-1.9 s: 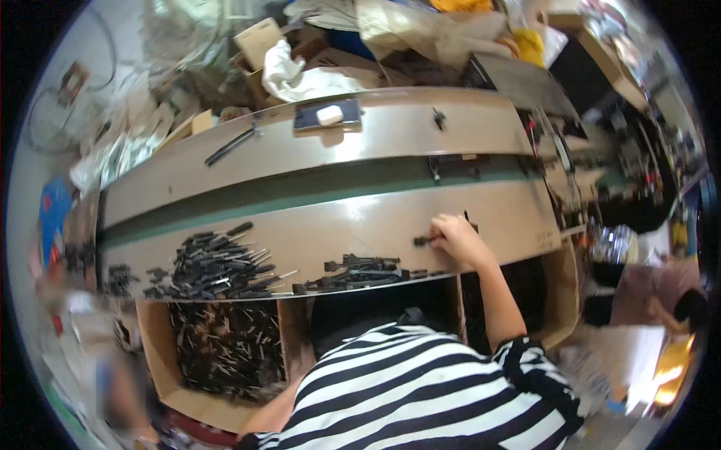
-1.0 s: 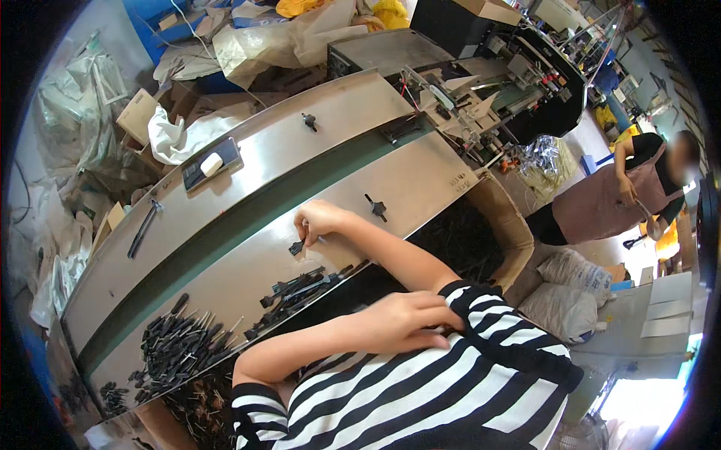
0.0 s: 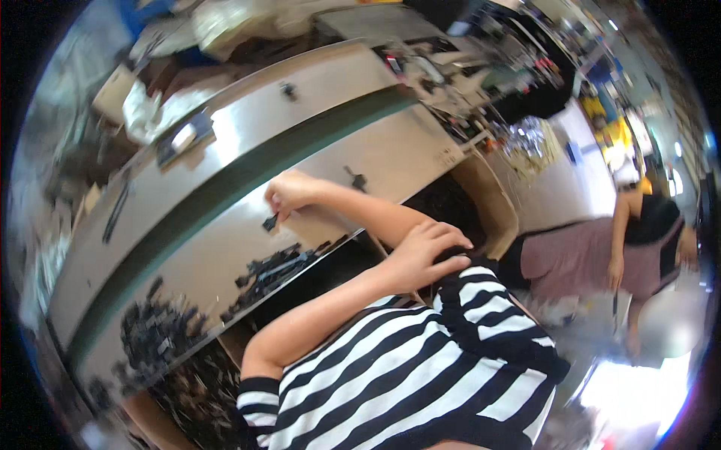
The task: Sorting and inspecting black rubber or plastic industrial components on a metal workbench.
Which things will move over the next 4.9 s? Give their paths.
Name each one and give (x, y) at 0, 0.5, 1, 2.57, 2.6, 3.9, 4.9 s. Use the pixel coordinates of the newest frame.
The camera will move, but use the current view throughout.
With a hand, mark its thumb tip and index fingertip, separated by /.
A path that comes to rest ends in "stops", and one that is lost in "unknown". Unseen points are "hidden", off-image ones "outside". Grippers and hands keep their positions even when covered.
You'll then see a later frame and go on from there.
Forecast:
black double-ended flat brush: (273, 220) (261, 216) (284, 212) (282, 212) (282, 212) (282, 205) (285, 201)
left hand: (466, 266)/(467, 250) (431, 278)/(439, 263) (432, 268)/(427, 261) outside outside (232, 349)/(164, 306) (129, 321)/(118, 324)
right hand: (282, 223)/(275, 213) (266, 216)/(270, 209) (290, 215)/(289, 203) (288, 210)/(286, 203) (288, 210)/(286, 203) (287, 206)/(264, 168) (287, 191)/(271, 177)

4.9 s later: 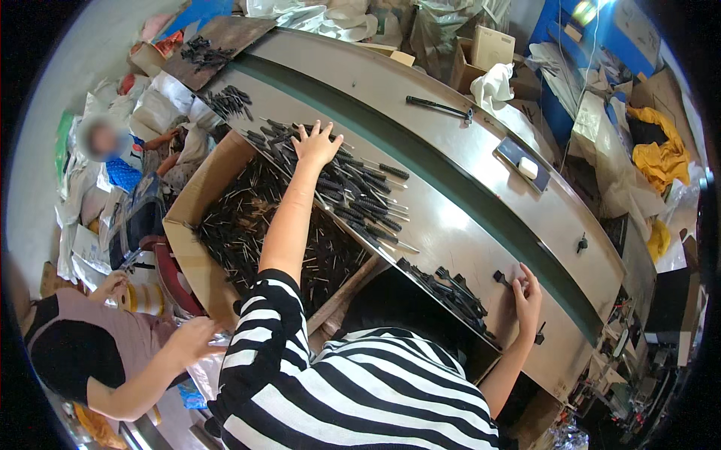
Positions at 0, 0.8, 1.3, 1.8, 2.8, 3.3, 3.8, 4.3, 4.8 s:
left hand: (341, 138)/(330, 123) (378, 180)/(373, 158) (392, 190)/(391, 171) (412, 233)/(415, 215) (313, 264)/(302, 219) (313, 261)/(308, 217) (314, 256)/(305, 213) (310, 255)/(307, 211) (315, 242)/(312, 209)
right hand: (515, 282)/(522, 264) (511, 282)/(518, 265) (512, 280)/(517, 264) (511, 280)/(515, 268) (519, 320)/(523, 309) stops

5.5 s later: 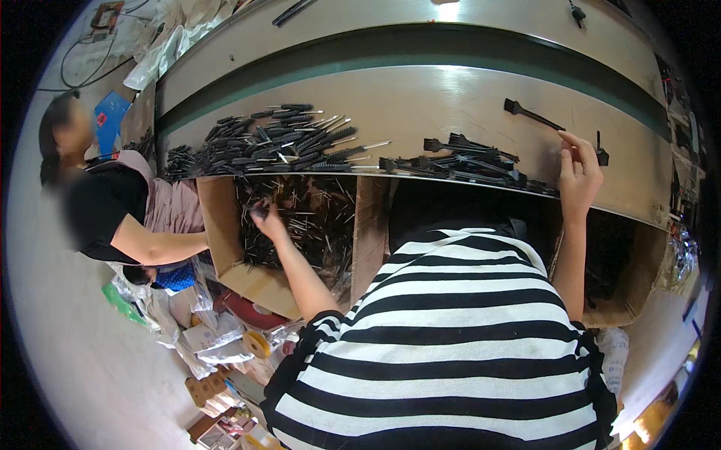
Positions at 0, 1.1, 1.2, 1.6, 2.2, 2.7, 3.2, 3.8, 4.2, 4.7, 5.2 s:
handful of black tube brushes: (260, 209) (210, 127) (212, 125) (227, 118) (248, 109) (248, 109) hidden hidden hidden hidden hidden
black tube brush with metal stem: hidden hidden hidden (290, 60) (290, 60) (290, 60) (290, 60) (501, 55) (265, 63) hidden hidden
left hand: (272, 202)/(259, 200) (223, 119)/(208, 128) (226, 121)/(211, 126) (225, 128)/(213, 128) (224, 128)/(235, 112) (245, 99)/(235, 97) (270, 104)/(241, 91) (453, 53)/(459, 50) (263, 66)/(266, 62) (218, 133)/(215, 128) (264, 86)/(254, 88)

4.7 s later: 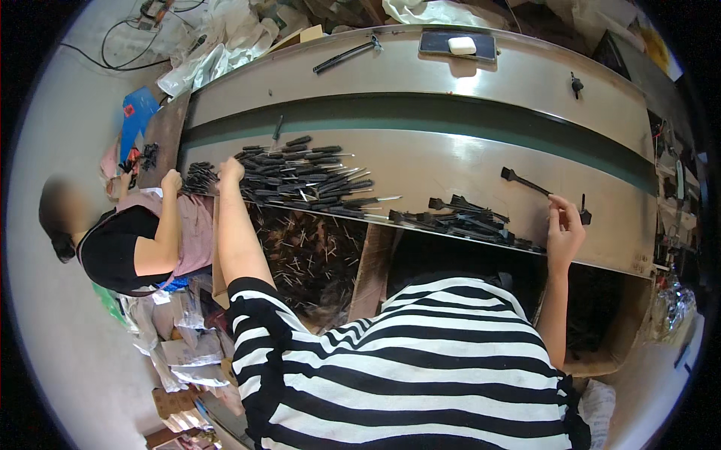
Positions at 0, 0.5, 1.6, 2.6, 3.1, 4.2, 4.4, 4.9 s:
left hand: (242, 162)/(240, 156) (293, 127)/(282, 127) unknown

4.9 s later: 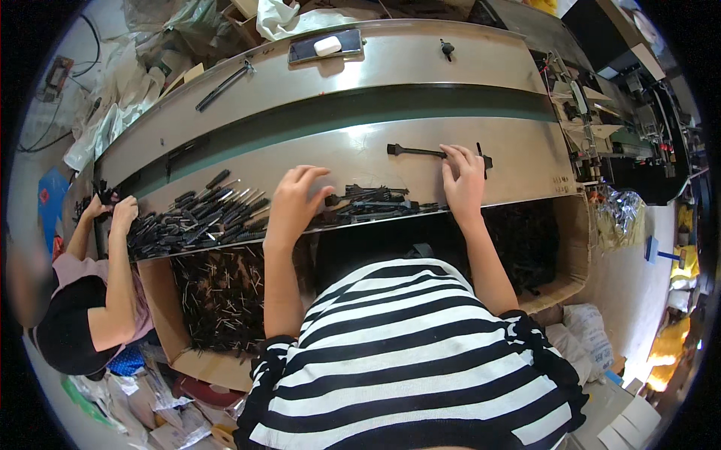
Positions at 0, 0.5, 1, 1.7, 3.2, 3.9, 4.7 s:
black double-ended flat brush: (351, 198) (343, 196) (274, 145) (324, 112) (324, 112) (324, 112) hidden
black double-ended flat brush: hidden hidden hidden hidden hidden (361, 174) (303, 128)
left hand: (326, 187)/(322, 173) (335, 202)/(335, 193) (266, 152)/(264, 145) (382, 153)/(382, 136) (337, 146)/(336, 129) (353, 174)/(361, 159) (295, 133)/(294, 124)
right hand: (447, 164)/(444, 148) (441, 161)/(439, 147) (446, 161)/(447, 141) (449, 161)/(448, 147) (458, 163)/(459, 149) (500, 232)/(522, 218) (479, 256)/(503, 218)

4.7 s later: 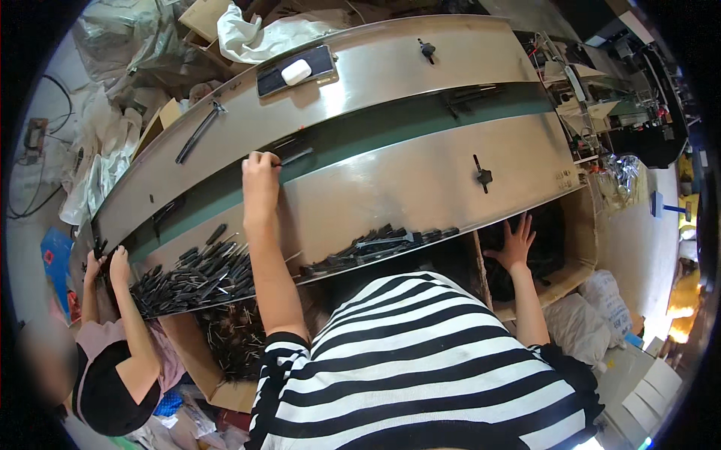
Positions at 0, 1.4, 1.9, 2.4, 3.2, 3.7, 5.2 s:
black double-ended flat brush: (291, 159) (427, 108) (427, 108) (427, 108) hidden hidden hidden
black double-ended flat brush: hidden (273, 154) (305, 145) (305, 145) (305, 145) (305, 145) hidden
black double-ended flat brush: hidden hidden (346, 247) (357, 243) (351, 233) (351, 138) hidden
bundle of black flat brushes: hidden hidden hidden (519, 245) (558, 262) (585, 259) (408, 158)
black double-ended flat brush: hidden hidden hidden hidden (360, 262) (360, 262) (306, 215)
left hand: (283, 169)/(280, 160) (271, 161)/(266, 160) (316, 191)/(311, 182) (344, 259)/(344, 244) (341, 241)/(338, 232) (346, 165)/(338, 158) (301, 208)/(297, 199)
right hand: (488, 254)/(508, 213) (489, 243)/(494, 217) (493, 245)/(497, 214) (500, 251)/(515, 210) (558, 250)/(586, 254) (582, 252)/(600, 255) (431, 193)/(386, 121)

